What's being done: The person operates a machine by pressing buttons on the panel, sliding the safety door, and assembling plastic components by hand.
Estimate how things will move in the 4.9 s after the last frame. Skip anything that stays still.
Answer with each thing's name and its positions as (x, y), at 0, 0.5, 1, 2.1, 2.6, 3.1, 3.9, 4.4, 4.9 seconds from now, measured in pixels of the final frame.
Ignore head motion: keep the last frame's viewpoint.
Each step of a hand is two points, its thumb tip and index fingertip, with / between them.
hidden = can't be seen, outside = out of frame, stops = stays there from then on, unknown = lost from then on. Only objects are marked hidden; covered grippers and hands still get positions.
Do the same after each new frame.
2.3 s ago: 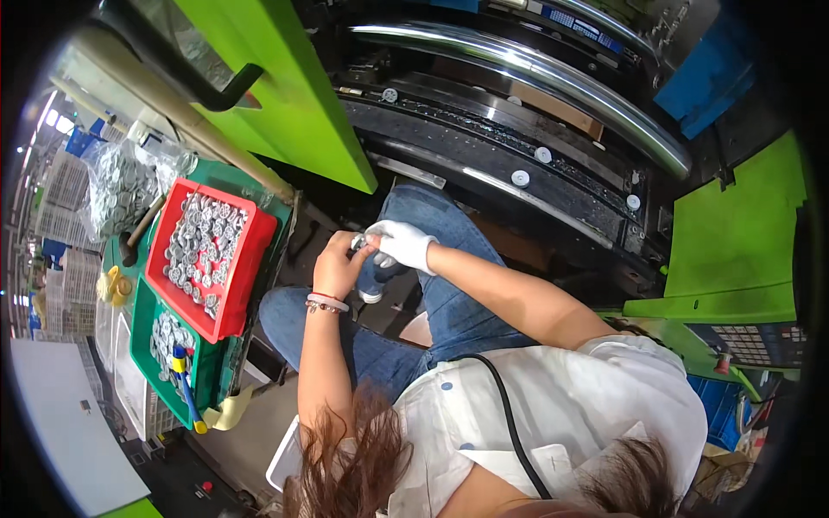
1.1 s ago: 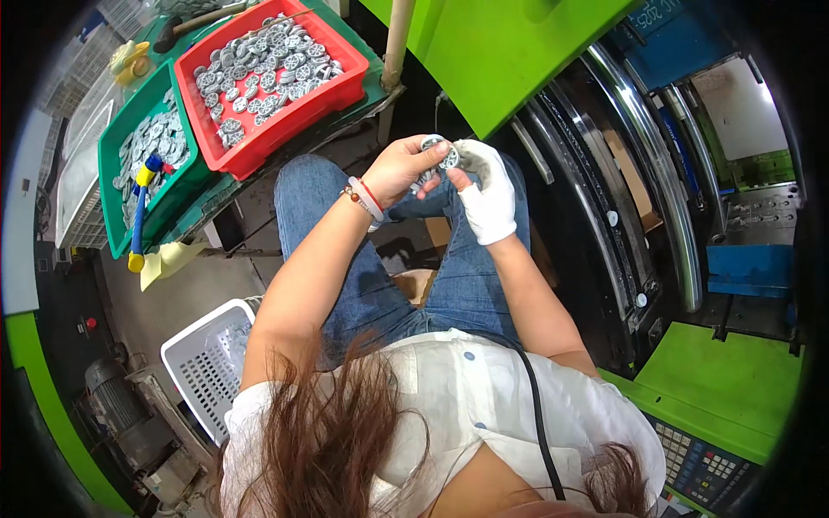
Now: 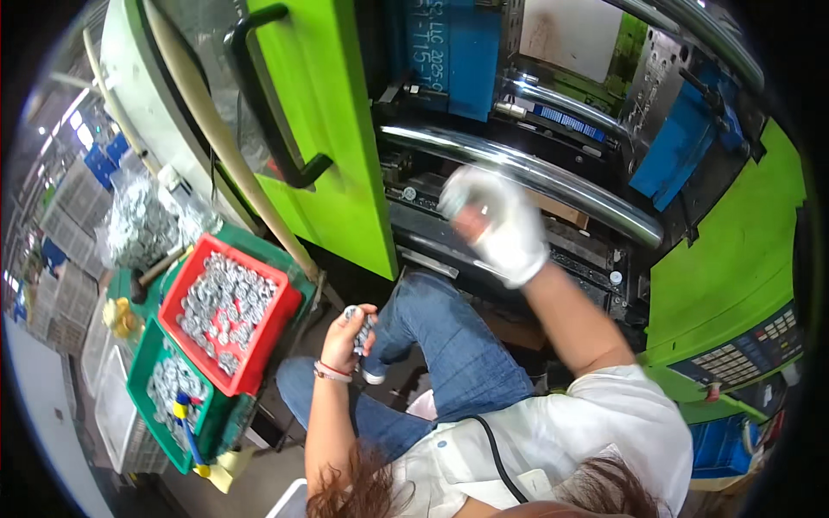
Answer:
handful of small grey plastic wheels: (360, 329) (376, 333) (378, 331) (382, 334) (381, 332) (384, 331) (384, 332) (408, 300) (455, 236)
small grey plastic wheel: hidden (518, 20) (517, 6) (512, 2) (514, 3) (516, 3) hidden hidden hidden
left hand: (358, 310)/(372, 310) (383, 318)/(389, 328) (384, 318)/(391, 329) (389, 322)/(395, 333) (390, 320)/(396, 331) (392, 320)/(397, 330) (394, 321)/(397, 331) (460, 252)/(468, 255) (439, 202)/(461, 217)
right hand: (455, 219)/(459, 188) (519, 20)/(522, 13) (513, 9)/(515, 2) (509, 8)/(512, 0) (511, 7)/outside (512, 7)/(516, 0) (519, 11)/(522, 0) (465, 237)/(460, 233) (469, 197)/(443, 179)

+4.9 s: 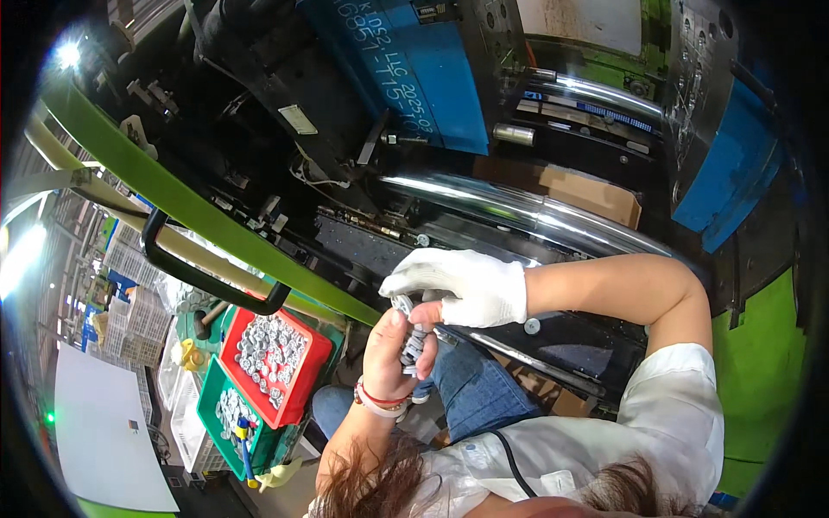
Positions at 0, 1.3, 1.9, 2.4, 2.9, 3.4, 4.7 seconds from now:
handful of small grey plastic wheels: (413, 347) (421, 395) (423, 396) (423, 401) (422, 391) (417, 331) (421, 324)
small grey plastic wheel: (402, 306) outside outside outside hidden hidden hidden
left hand: (395, 315)/(426, 321) (419, 380)/(426, 383) (423, 380)/(429, 384) (427, 382)/(432, 386) (423, 377)/(430, 377) (405, 299)/(415, 284) (405, 275)/(427, 267)
right hand: (416, 317)/(394, 292) outside outside outside outside (426, 307)/(421, 294) (438, 296)/(420, 267)

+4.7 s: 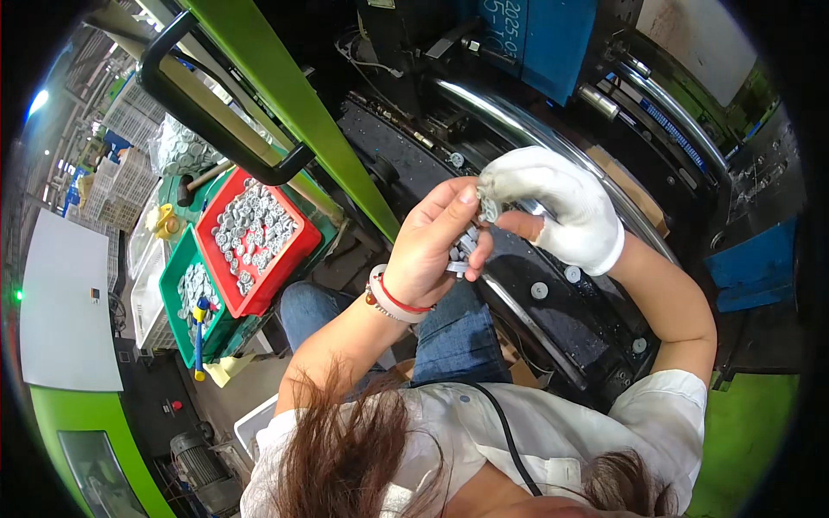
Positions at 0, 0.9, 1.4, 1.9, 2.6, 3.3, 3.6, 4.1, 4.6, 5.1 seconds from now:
handful of small grey plastic wheels: (461, 251) (415, 277) (419, 278) (422, 280) (472, 223) (466, 228) (460, 232) (405, 302) (372, 317) (374, 316)
small grey plastic wheel: (487, 207) (629, 2) (629, 3) outside hidden hidden hidden hidden hidden hidden
small grey plastic wheel: hidden hidden hidden hidden hidden (486, 164) (488, 183) (663, 27) (642, 3) (642, 3)
left hand: (466, 189)/(489, 189) (426, 237)/(433, 237) (429, 239)/(435, 239) (432, 243)/(439, 242) (457, 163)/(468, 154) (470, 170)/(486, 171) (467, 177)/(487, 202) (422, 270)/(427, 279) (384, 294)/(384, 300) (385, 295)/(387, 298)
right hand: (503, 227)/(493, 186) (626, 8)/outside (624, 9)/outside (620, 2)/outside (494, 195)/(489, 176) (503, 171)/(495, 163) (503, 200)/(478, 163) (653, 23)/(661, 18) (636, 3)/outside (635, 3)/outside

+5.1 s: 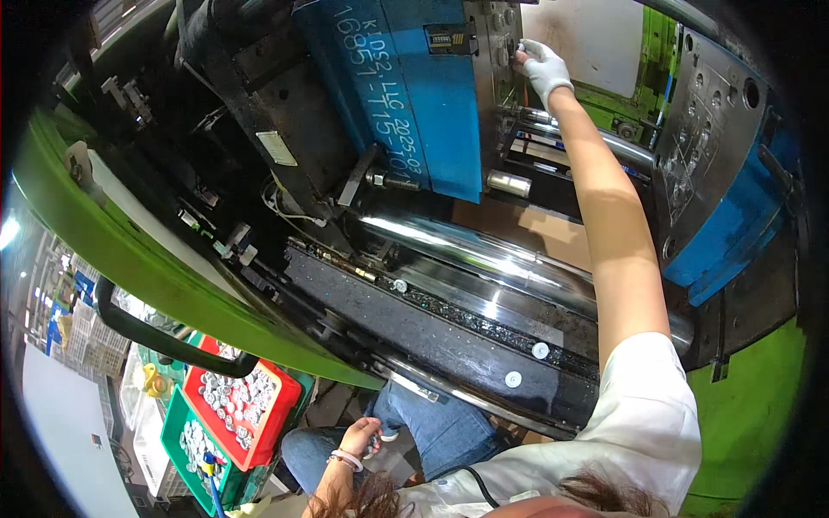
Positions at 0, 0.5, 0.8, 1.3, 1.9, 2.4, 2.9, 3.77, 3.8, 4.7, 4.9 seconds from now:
handful of small grey plastic wheels: (373, 443) (379, 441) (377, 444) (383, 441) (392, 429) (417, 397) (419, 386) (412, 395) (410, 395) (399, 423) (401, 423)
small grey plastic wheel: hidden hidden hidden hidden hidden hidden hidden (408, 337) (407, 337) (510, 90) (510, 89)
left hand: (377, 422)/(380, 424) (380, 422)/(382, 425) (381, 424)/(384, 426) (385, 425)/(387, 427) (375, 403)/(401, 396) (382, 349)/(412, 340) (384, 346)/(399, 331) (393, 345)/(415, 343) (393, 346)/(415, 346) (395, 381)/(410, 370) (396, 383)/(411, 372)
right hand: (515, 52)/(519, 41) (510, 48)/(518, 39) (510, 47)/(517, 38) (515, 47)/(521, 39) (418, 279)/(414, 262) (427, 390)/(428, 380) (430, 369)/(415, 353) (416, 353)/(404, 310) (416, 355)/(403, 313) (505, 95)/(507, 80) (505, 95)/(509, 82)

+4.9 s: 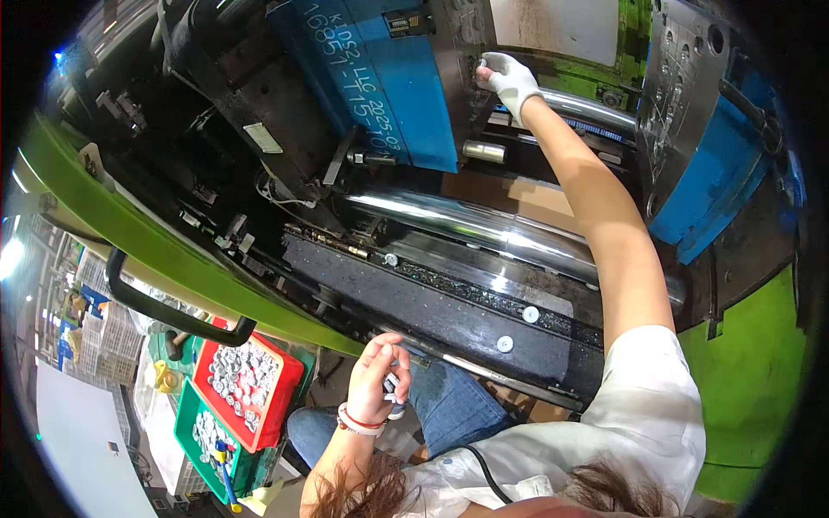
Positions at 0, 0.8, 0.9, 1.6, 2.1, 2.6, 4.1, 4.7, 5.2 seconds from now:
handful of small grey plastic wheels: (391, 387) (394, 387) (393, 387) (400, 387) (400, 363) (410, 365) (407, 365) (359, 421) (359, 420)
small grey plastic wheel: hidden hidden hidden hidden hidden hidden (401, 290) (493, 54) (492, 51)
left hand: (384, 347)/(399, 336) (389, 347)/(404, 339) (388, 347)/(403, 339) (397, 349)/(411, 343) (366, 320)/(401, 311) (383, 317)/(409, 310) (389, 315)/(411, 310) (355, 397)/(359, 397) (355, 400)/(359, 400)
right hand: (477, 70)/(481, 57) (475, 65)/(480, 56) (474, 66)/(480, 56) (471, 66)/(478, 52) (396, 318)/(402, 306) (423, 363)/(423, 354) (416, 295)/(398, 260) (488, 57)/(490, 48) (486, 57)/(491, 48)

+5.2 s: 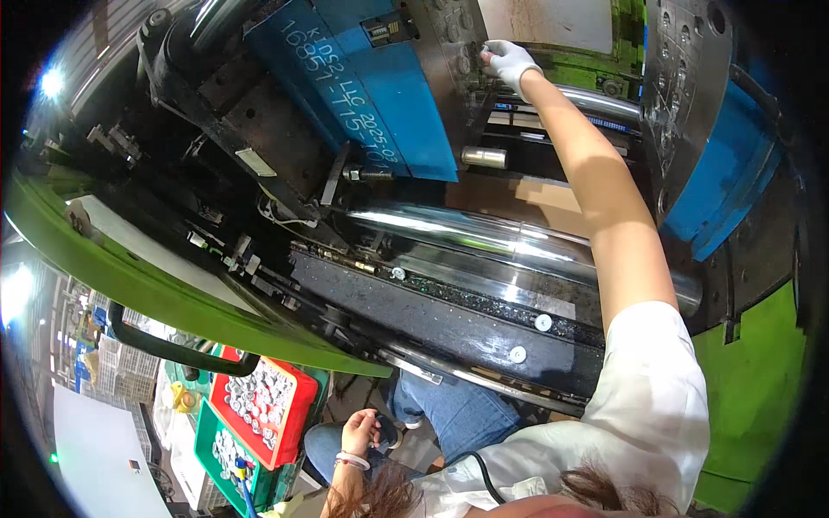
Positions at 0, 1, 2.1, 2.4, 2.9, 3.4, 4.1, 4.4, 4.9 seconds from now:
handful of small grey plastic wheels: (376, 434) (381, 434) (255, 427) hidden hidden hidden hidden hidden hidden
handful of flat grey plastic discs: hidden hidden hidden hidden hidden (207, 432) (336, 483) (330, 485) (365, 471)
flat grey plastic disc with holes: hidden hidden hidden hidden hidden hidden (319, 451) (318, 455) (360, 440)
left hand: (371, 414)/(375, 414) (378, 414)/(382, 414) (242, 434)/(244, 423) (238, 422)/(237, 417) (260, 447)/(255, 442) (216, 437)/(222, 435) (309, 460)/(335, 448) (310, 460)/(332, 459) (357, 443)/(378, 445)

